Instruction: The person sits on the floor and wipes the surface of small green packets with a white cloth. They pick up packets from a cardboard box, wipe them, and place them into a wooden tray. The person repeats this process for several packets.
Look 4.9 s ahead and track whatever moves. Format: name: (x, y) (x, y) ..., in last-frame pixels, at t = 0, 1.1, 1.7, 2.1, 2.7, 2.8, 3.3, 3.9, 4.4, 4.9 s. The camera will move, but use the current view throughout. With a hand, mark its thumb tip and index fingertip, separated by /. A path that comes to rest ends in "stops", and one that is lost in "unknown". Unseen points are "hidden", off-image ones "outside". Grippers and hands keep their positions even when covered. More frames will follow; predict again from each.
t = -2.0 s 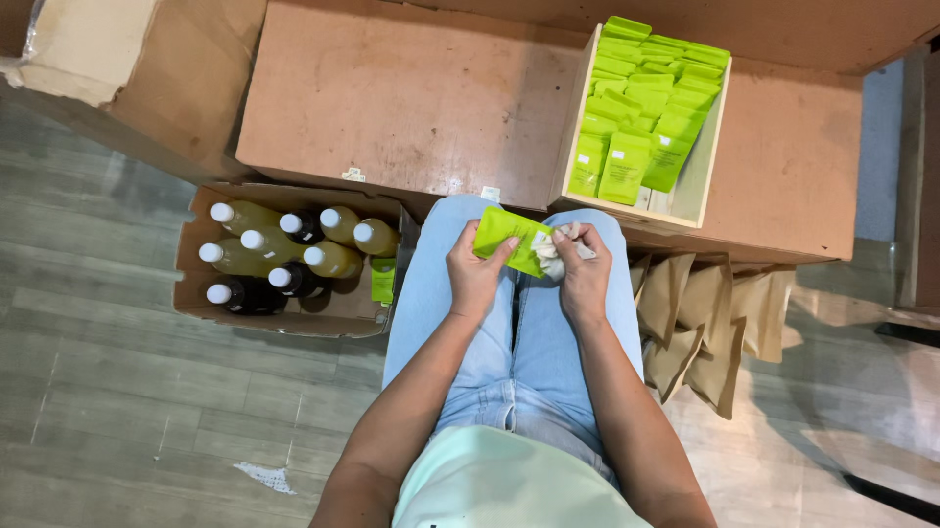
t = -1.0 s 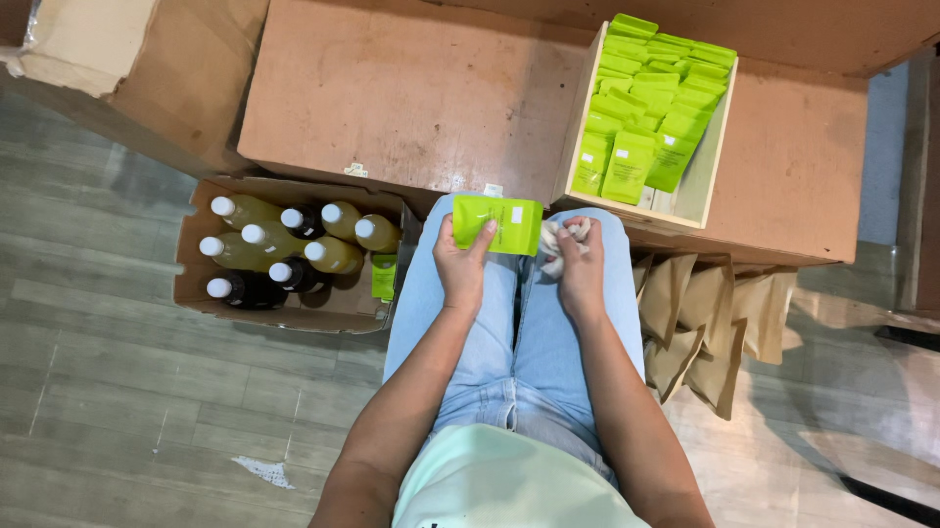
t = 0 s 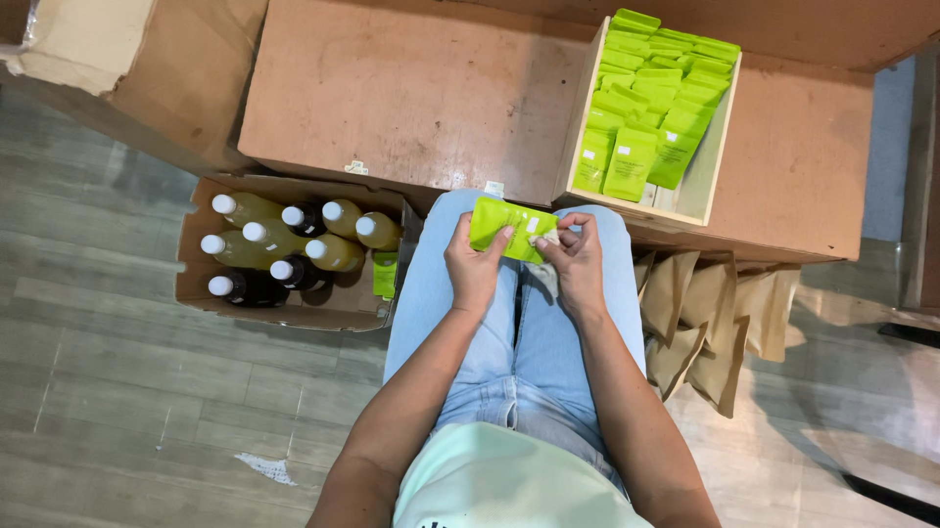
left hand: (512, 230)/(495, 217) (505, 225)/(489, 217) (511, 230)/(494, 220) (518, 241)/(508, 228) (516, 236)/(501, 226) (519, 238)/(503, 225) stops
right hand: (535, 239)/(561, 223) (526, 245)/(554, 208) (549, 232)/(575, 207) (566, 225)/(592, 207) (534, 239)/(566, 205) (535, 239)/(568, 206) (543, 234)/(573, 205) (533, 240)/(560, 204) (533, 238)/(555, 208) (531, 237)/(549, 212)

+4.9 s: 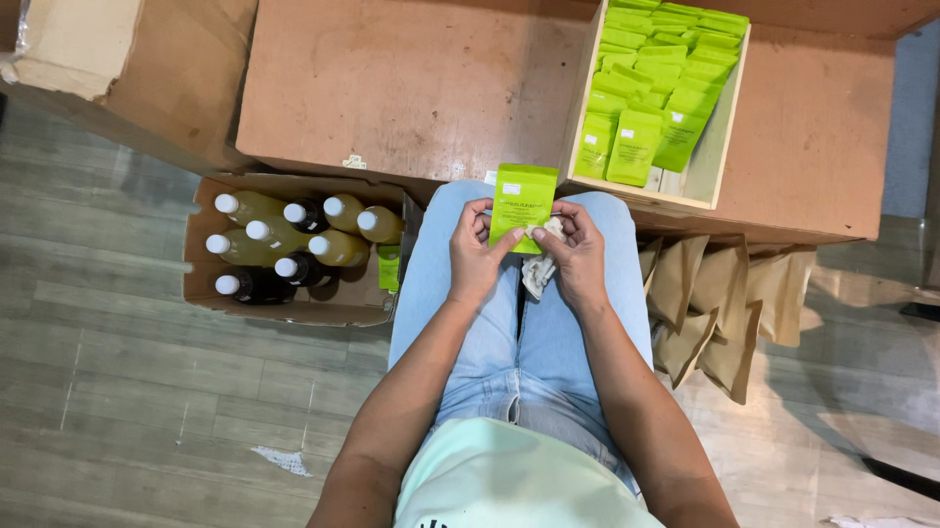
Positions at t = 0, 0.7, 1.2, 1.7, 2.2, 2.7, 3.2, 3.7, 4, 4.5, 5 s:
right hand: (530, 228)/(548, 202) (531, 226)/(548, 203) (531, 225)/(545, 205) (536, 223)/(546, 207) (533, 227)/(546, 206) (533, 226)/(546, 207) (529, 228)/(544, 205) (519, 244)/(531, 213) (524, 239)/(539, 211) (534, 235)/(546, 208) (527, 231)/(535, 217)

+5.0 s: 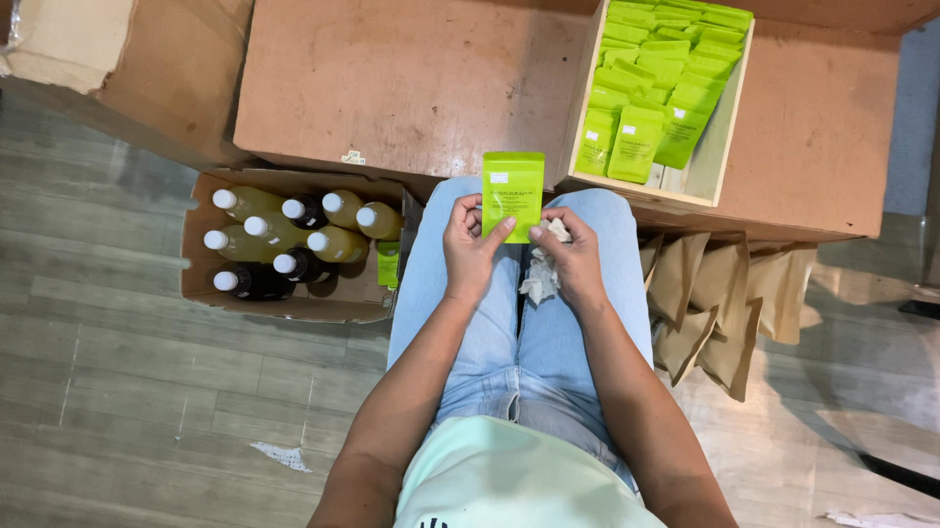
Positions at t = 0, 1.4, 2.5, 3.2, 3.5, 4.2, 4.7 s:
small green packet: (513, 197) (652, 156) stops
small green packet: (388, 263) (388, 263) (388, 263) (400, 261) (407, 264) (411, 266) (368, 262)
crumpled white cloth: (543, 265) (649, 200) (393, 214) (362, 218) (350, 207) (349, 209) (370, 200)
left hand: (516, 218)/(491, 199) (512, 212)/(515, 214) (347, 253)/(349, 249) (394, 257)/(373, 263) (395, 263)/(366, 265) (391, 271)/(370, 265) (374, 258)/(366, 260)
right hand: (526, 228)/(535, 214) (700, 160)/(689, 149) (398, 209)/(389, 199) (361, 223)/(356, 213) (347, 210)/(348, 208) (354, 199)/(350, 201) (372, 198)/(365, 191)

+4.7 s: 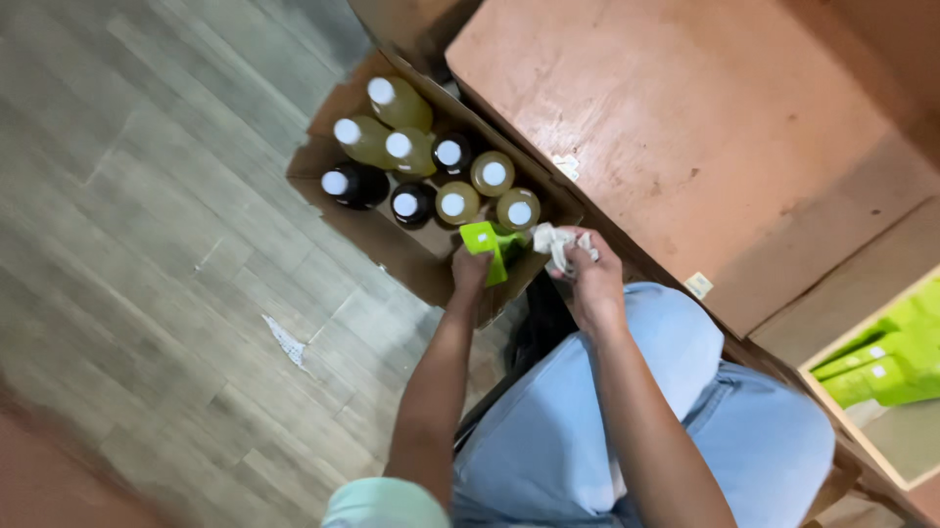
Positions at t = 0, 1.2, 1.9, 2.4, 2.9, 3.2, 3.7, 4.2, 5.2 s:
small green packet: (483, 251) (695, 399) (695, 393) (698, 399) (696, 402) (699, 403) (707, 420) (718, 424) (708, 425)
crumpled white cloth: (561, 245) (740, 418) (766, 419) (778, 397) (759, 408) (786, 434) (752, 421) (728, 444) (761, 440)
left hand: (492, 252)/(480, 244) (713, 377)/(726, 385) (711, 367)/(724, 370) (720, 371)/(735, 384) (718, 367)/(736, 379) (718, 371)/(739, 382) (733, 384)/(769, 388) (741, 396)/(771, 385) (738, 414)/(746, 417)
right hand: (567, 245)/(562, 229) (721, 416)/(741, 425) (745, 437)/(752, 433) (752, 423)/(768, 406) (740, 431)/(748, 410) (778, 444)/(789, 446) (724, 444)/(733, 433) (707, 464)/(716, 460) (762, 447)/(801, 426)

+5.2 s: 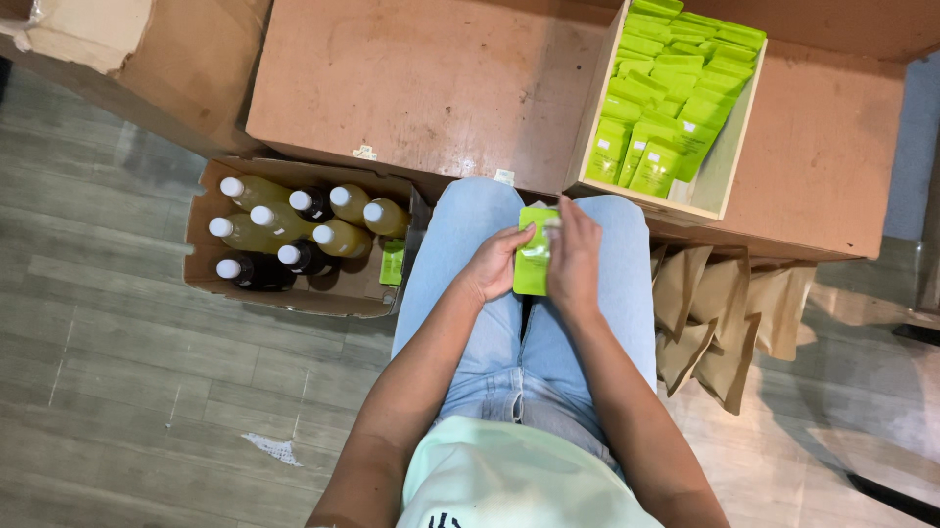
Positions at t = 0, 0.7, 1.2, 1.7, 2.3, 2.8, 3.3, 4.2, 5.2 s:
small green packet: (536, 251) (528, 219) (550, 212) (512, 217) (529, 232) (511, 217) (514, 224) (530, 217) (546, 243)
crumpled white cloth: (549, 226) (548, 202) (573, 241) (523, 201) (529, 196) (543, 197) (540, 193) (561, 241) (565, 233)
left hand: (538, 225)/(552, 227) (514, 204)/(532, 198) (517, 204)/(512, 176) (486, 197)/(532, 185) (515, 205)/(554, 196) (489, 191)/(530, 179) (506, 205)/(543, 192) (539, 225)/(529, 198) (557, 249)/(566, 211)
right hand: (554, 230)/(561, 198) (517, 252)/(534, 211) (562, 239)/(575, 221) (507, 260)/(506, 221) (493, 266)/(507, 215) (502, 264)/(524, 216) (501, 259)/(526, 211) (545, 242)/(549, 233) (553, 229)/(569, 190)

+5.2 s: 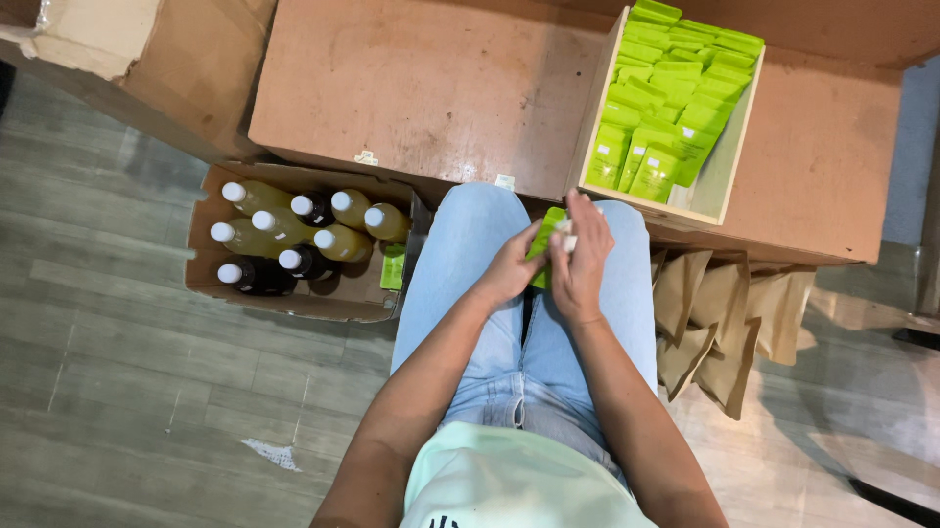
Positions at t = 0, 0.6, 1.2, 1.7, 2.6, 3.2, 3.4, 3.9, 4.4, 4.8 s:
small green packet: (546, 246) (542, 254) (545, 248) (547, 241) (554, 234) (540, 240) (547, 235) (528, 250) (557, 225) (588, 212)
crumpled white cloth: (566, 236) (543, 235) (576, 220) (580, 205) (521, 210) (542, 220) (506, 209) (526, 213) (538, 213) (541, 232)
left hand: (558, 252)/(567, 214) (550, 259)/(566, 239) (553, 255)/(562, 215) (543, 234)/(546, 207) (528, 215)/(519, 198) (528, 224)/(537, 206) (505, 217)/(506, 201) (535, 223)/(535, 204) (522, 223)/(538, 204) (548, 240)/(562, 246)
right hand: (553, 232)/(569, 193) (540, 223)/(541, 187) (579, 213)/(576, 215) (600, 210)/(576, 196) (558, 211)/(574, 206) (553, 225)/(544, 204) (564, 220)/(560, 202) (535, 227)/(537, 227) (582, 212)/(581, 214) (617, 207)/(638, 207)

